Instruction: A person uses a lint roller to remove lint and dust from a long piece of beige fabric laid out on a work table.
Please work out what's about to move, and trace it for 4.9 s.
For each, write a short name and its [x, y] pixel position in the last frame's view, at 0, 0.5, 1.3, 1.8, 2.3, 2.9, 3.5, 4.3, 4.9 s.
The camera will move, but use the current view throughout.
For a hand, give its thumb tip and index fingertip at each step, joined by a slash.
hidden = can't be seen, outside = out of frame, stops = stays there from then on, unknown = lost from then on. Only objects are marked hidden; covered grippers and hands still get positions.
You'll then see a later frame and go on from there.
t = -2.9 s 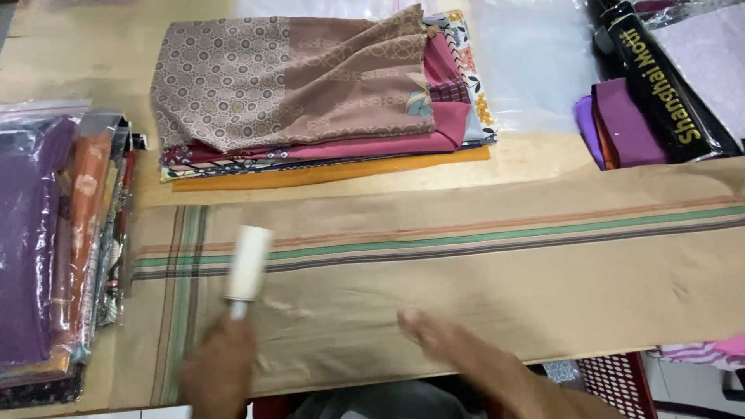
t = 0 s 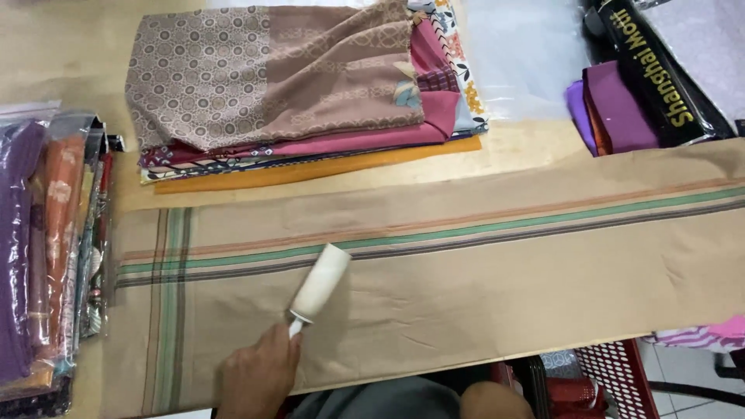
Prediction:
white lint roller: [319, 286] [163, 255] [191, 257] [261, 253] [253, 255] [153, 264] [269, 289] [296, 287] [169, 273]
left hand: [299, 340]/[280, 346] [174, 312]/[166, 338] [201, 317]/[194, 345] [261, 309]/[245, 327] [254, 319]/[250, 343] [172, 319]/[152, 334] [253, 352]/[250, 368] [281, 348]/[263, 358] [174, 330]/[168, 352]

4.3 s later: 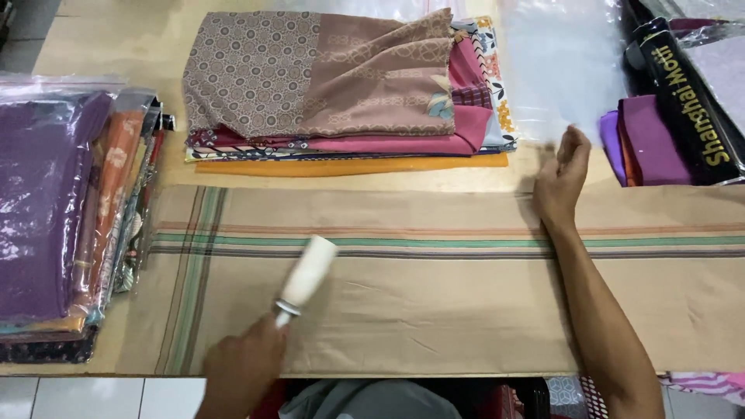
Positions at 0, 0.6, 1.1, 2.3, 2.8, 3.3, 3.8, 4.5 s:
white lint roller: [307, 276] [192, 245] [333, 269] [227, 230] [316, 267] [187, 251] [329, 312] [331, 311]
left hand: [285, 332]/[267, 339] [190, 299]/[181, 319] [311, 325]/[289, 332] [226, 295]/[214, 299] [290, 329]/[277, 343] [193, 306]/[180, 328] [319, 371]/[296, 373] [320, 385]/[309, 391]
right hand: [553, 148]/[569, 128] [557, 154]/[542, 146] [564, 166]/[563, 136] [561, 163]/[554, 150] [552, 168]/[542, 149] [513, 171]/[525, 142] stops

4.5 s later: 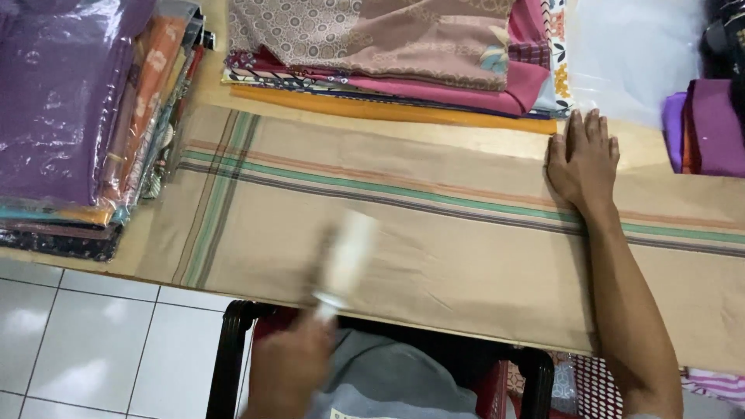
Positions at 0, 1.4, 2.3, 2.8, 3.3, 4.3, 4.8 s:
white lint roller: [346, 258] [366, 260] [375, 225] [223, 166] [348, 181] [285, 164] [363, 185]
left hand: [327, 326]/[315, 331] [347, 311]/[322, 302] [353, 267]/[331, 271] [220, 216]/[211, 244] [327, 229]/[310, 233] [279, 223]/[271, 239] [344, 241]/[327, 262]
right hand: [559, 137]/[577, 110] [456, 233]/[432, 187] [574, 155]/[587, 130] stops

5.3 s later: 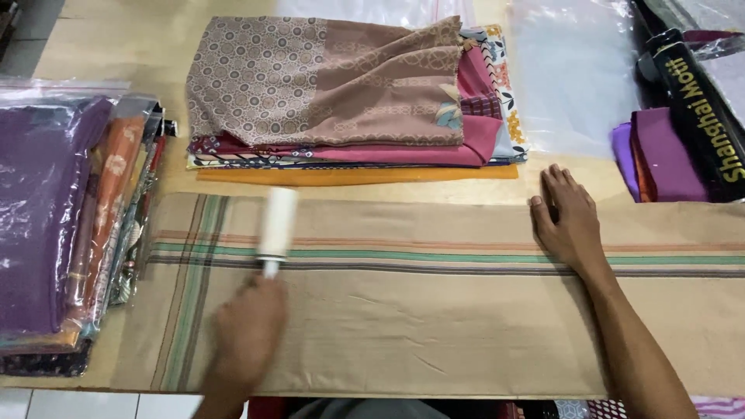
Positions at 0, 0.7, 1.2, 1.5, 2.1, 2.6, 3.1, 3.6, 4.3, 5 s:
white lint roller: [277, 227] [476, 272] [332, 220] [180, 225] [384, 287] [164, 232] [355, 292] [189, 252] [173, 268] [273, 294]
left hand: [274, 284]/[263, 300] [454, 317]/[435, 319] [327, 272]/[316, 289] [193, 273]/[187, 299] [362, 335]/[338, 339] [168, 285]/[159, 306] [326, 337]/[312, 355] [197, 311]/[187, 339] [187, 344]/[178, 346] [269, 355]/[243, 381]

